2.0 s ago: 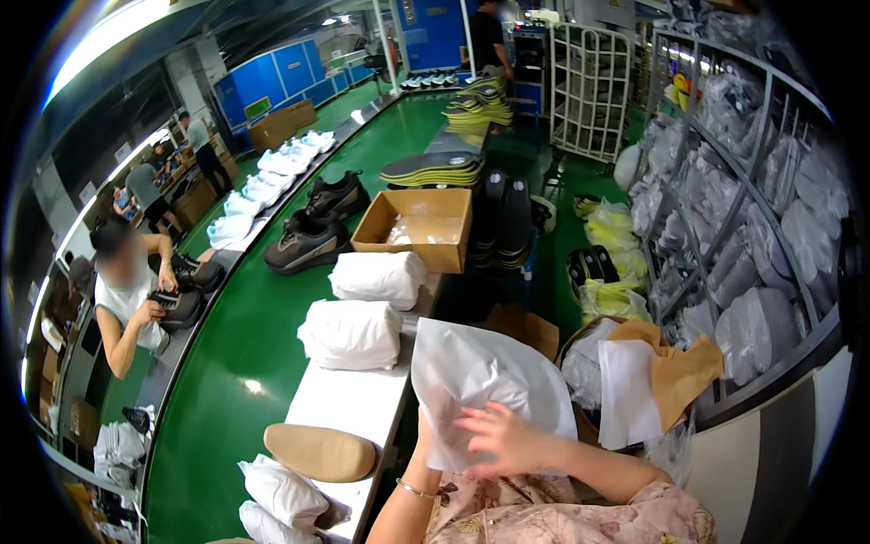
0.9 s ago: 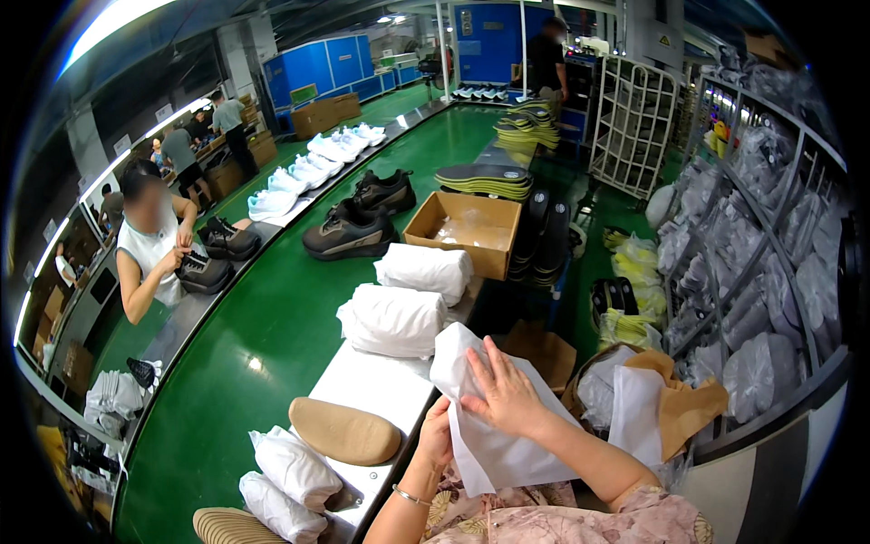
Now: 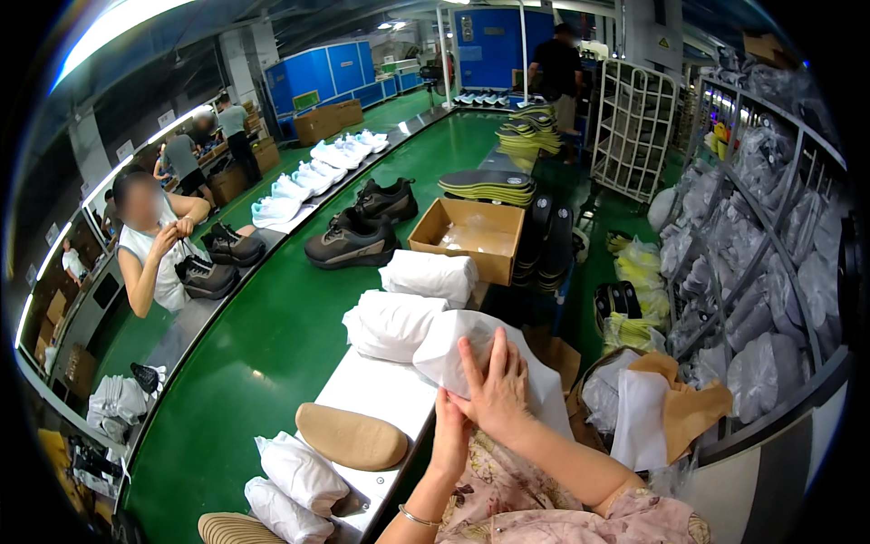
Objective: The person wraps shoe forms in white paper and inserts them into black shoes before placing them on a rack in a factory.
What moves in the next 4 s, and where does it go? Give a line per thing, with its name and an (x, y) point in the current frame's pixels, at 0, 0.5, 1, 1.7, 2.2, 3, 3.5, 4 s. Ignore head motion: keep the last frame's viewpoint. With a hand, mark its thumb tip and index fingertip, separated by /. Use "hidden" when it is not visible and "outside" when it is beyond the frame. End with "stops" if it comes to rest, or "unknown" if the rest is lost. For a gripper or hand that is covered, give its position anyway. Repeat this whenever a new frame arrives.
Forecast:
white paper-wrapped shoe form: (470, 362) (455, 375) (452, 385) (442, 382) (451, 392) (396, 374) (379, 388) (373, 384)
left hand: (449, 396)/(454, 379) (445, 395)/(445, 386) (422, 411)/(454, 387) (414, 404)/(453, 385) (444, 422)/(468, 397) (399, 389)/(421, 366) (373, 391)/(398, 366) (364, 397)/(391, 367)
right hand: (456, 392)/(463, 339) (481, 374)/(476, 358) (498, 364)/(473, 373) (484, 361)/(465, 367) (476, 353)/(457, 356) (460, 400)/(480, 354) (461, 399)/(457, 388) (433, 410)/(420, 377)

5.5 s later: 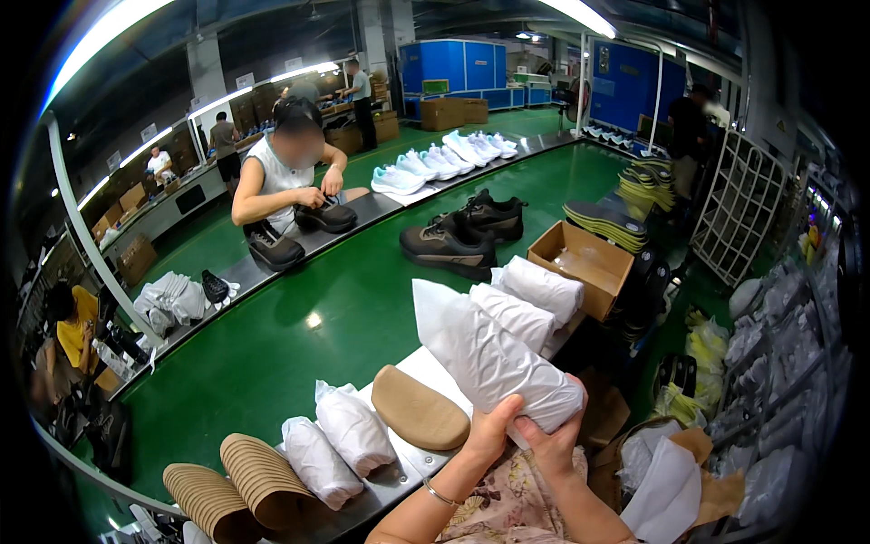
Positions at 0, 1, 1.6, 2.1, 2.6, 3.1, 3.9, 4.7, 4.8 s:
white paper-wrapped shoe form: (503, 364) (508, 414) (472, 334) (445, 224) (481, 215) (511, 203) (462, 250) (400, 286) (400, 286)
black and brown shoe: (447, 248) (447, 248) (447, 248) (447, 248) (447, 248) (447, 248) (421, 261) (393, 287) (391, 290)
left hand: (515, 398)/(513, 371) (442, 355)/(459, 348) (396, 262)/(432, 262) (378, 171)/(397, 173) (483, 252)/(484, 247) (470, 252)/(464, 251) (410, 247)/(405, 251) (396, 267)/(392, 273) (394, 268)/(389, 272)
right hand: (517, 422)/(569, 377) (523, 462)/(571, 412) (484, 377)/(537, 326) (456, 234)/(488, 202) (488, 226)/(506, 218) (521, 215)/(529, 210) (476, 262)/(490, 229) (403, 303)/(414, 279) (398, 303)/(410, 282)

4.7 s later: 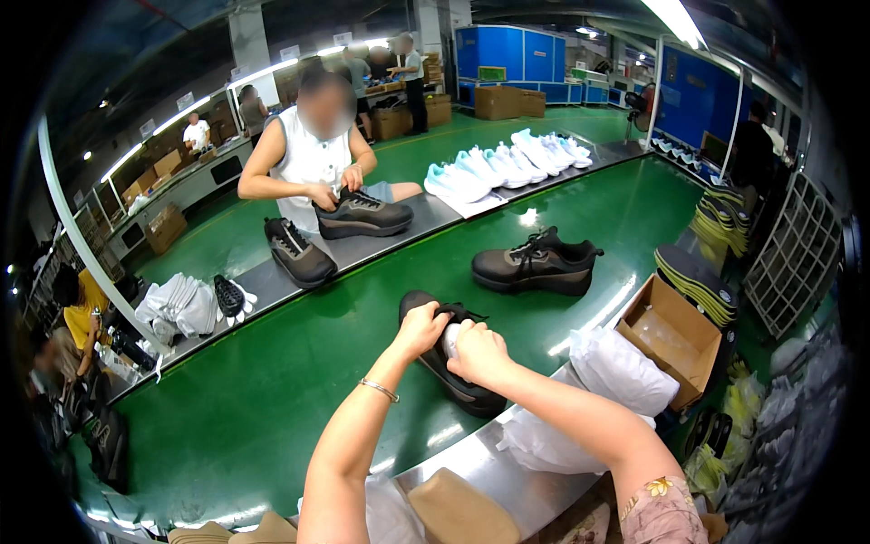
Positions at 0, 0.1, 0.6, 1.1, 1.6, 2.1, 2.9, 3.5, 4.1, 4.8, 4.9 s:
white paper-wrapped shoe form: (453, 340) (453, 338) (440, 339) (427, 341) (407, 347) hidden hidden hidden hidden hidden hidden
black and brown shoe: (449, 362) (446, 363) (445, 370) (438, 362) (407, 366) (363, 219) stops
black and brown shoe: (536, 267) (536, 267) (536, 267) (536, 267) (527, 270) (494, 314) (489, 326) (489, 326) (489, 326) (476, 349) (475, 349)
white paper-wrapped shoe form: (624, 366) (624, 366) (624, 366) (624, 366) (624, 366) (624, 366) (616, 368) (615, 340) (517, 338) (490, 321) (482, 321)
left hand: (449, 313)/(442, 317) (448, 315)/(440, 317) (441, 320)/(440, 316) (410, 306)/(402, 309) (389, 318)/(381, 319) (406, 304)/(390, 275) (597, 340)/(574, 332) (578, 271)/(587, 278) (476, 282)/(481, 291) (466, 295)/(456, 294) (463, 295)/(453, 294)
right hand: (454, 362)/(471, 333) (447, 359)/(465, 333) (445, 344)/(451, 330) (461, 324)/(464, 323) (580, 277)/(571, 268) (502, 350)/(509, 345) (630, 405)/(660, 374) (621, 386)/(657, 356) (539, 360)/(559, 341) (500, 329)/(519, 299) (492, 330)/(511, 300)

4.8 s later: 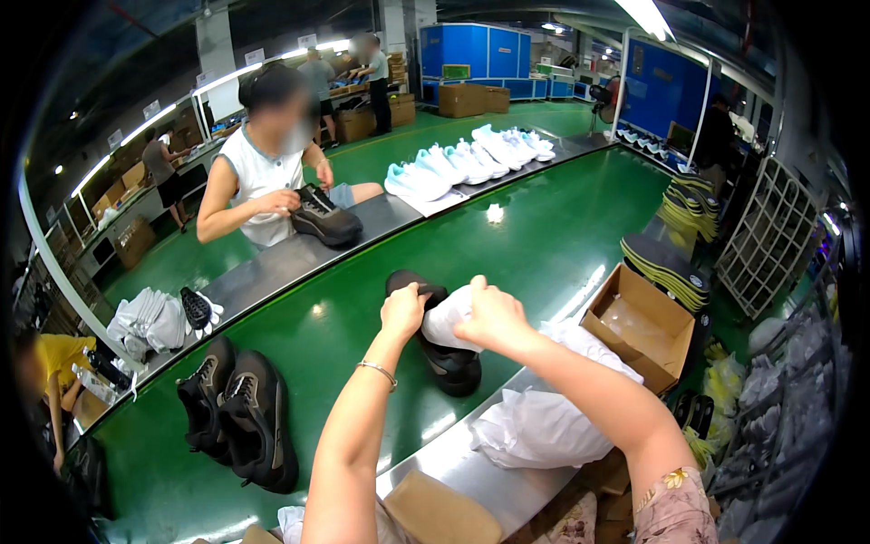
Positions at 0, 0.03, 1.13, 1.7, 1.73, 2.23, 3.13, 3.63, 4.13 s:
black and brown shoe: (443, 348) (441, 348) (423, 355) (420, 355) (420, 354) (426, 351) (405, 370) stops
white paper-wrapped shoe form: (453, 320) (445, 319) hidden hidden hidden (410, 329) hidden hidden hidden
tan cardboard shoe form: (442, 511) (442, 511) (442, 511) (442, 511) (442, 511) (442, 511) (441, 481) (479, 462) (458, 474)
short stack of tan shoe forms: (439, 520) (439, 520) (439, 520) (439, 520) (439, 520) (439, 520) (440, 496) (490, 480) (467, 499)
left hand: (429, 294)/(419, 294) (426, 294)/(416, 295) (412, 305)/(409, 303) (410, 307)/(408, 305) (410, 308)/(408, 306) (404, 301)/(396, 302) (446, 471)/(429, 432) (448, 457)/(437, 436) (501, 487)/(493, 431)
right hand: (463, 327)/(481, 296) (456, 328)/(473, 297) (423, 336)/(431, 316) (420, 337)/(424, 315) (420, 335)/(423, 315) (431, 328)/(434, 303) (462, 521)/(496, 469) (520, 472)/(535, 430) (502, 452)/(495, 456)

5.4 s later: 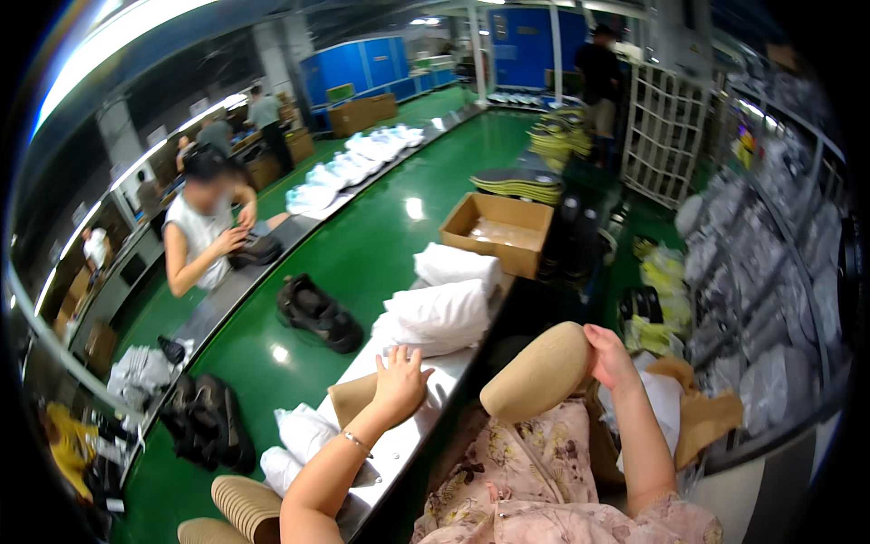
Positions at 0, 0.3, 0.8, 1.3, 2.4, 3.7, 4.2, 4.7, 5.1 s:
tan cardboard shoe form: (538, 371) (542, 400) (530, 424) (542, 422) (501, 368) hidden hidden (537, 399) (545, 400)
short stack of tan shoe forms: (362, 398) (380, 396) stops
white wrapping paper sheet: (661, 408) (661, 408) (661, 408) (647, 421) (571, 399) (512, 405) (527, 416) (538, 417) (544, 414)
left hand: (434, 373)/(419, 351) (524, 373)/(530, 383) (516, 400)/(526, 408) (535, 402)/(537, 410) (491, 378)/(497, 361) (470, 373)/(519, 377) (479, 389)/(514, 399) (508, 405)/(510, 400) (488, 401)/(475, 381)
right hand: (585, 326)/(573, 330) (584, 344)/(573, 353) (672, 425)/(696, 409) (661, 421)/(666, 410) (549, 378)/(544, 375) (543, 340)/(549, 350) (548, 345)/(549, 355) (554, 342)/(545, 354) (555, 336)/(547, 347)

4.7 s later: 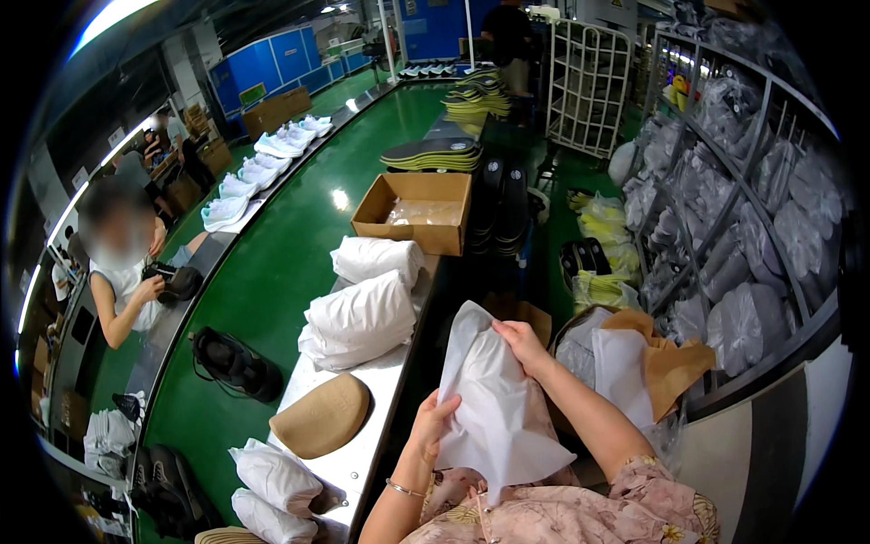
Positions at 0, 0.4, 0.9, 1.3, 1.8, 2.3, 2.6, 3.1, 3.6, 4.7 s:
tan cardboard shoe form: (489, 384) (497, 384) (485, 383) (476, 376) (467, 372) (468, 376) (461, 374) (466, 365) (449, 342) (416, 335)
white wrapping paper sheet: (493, 404) (499, 401) (491, 396) (482, 386) (473, 382) (470, 384) (463, 382) (471, 374) (451, 344) (416, 336)
left hand: (458, 398)/(460, 390) (436, 398)/(417, 380) (493, 398)/(457, 368) (465, 383)/(446, 363) (466, 384)/(431, 358) (435, 370)/(454, 361) (420, 369)/(462, 358) (433, 359)/(469, 358) (419, 331)/(453, 323) (379, 345)/(416, 316)
right hand: (495, 321)/(487, 335) (493, 315)/(488, 328) (473, 315)/(475, 330) (482, 315)/(494, 313) (495, 325)/(507, 303) (494, 346)/(483, 347) (492, 340)/(479, 341) (480, 332)/(476, 327) (492, 370)/(493, 330) (469, 358)/(468, 351)

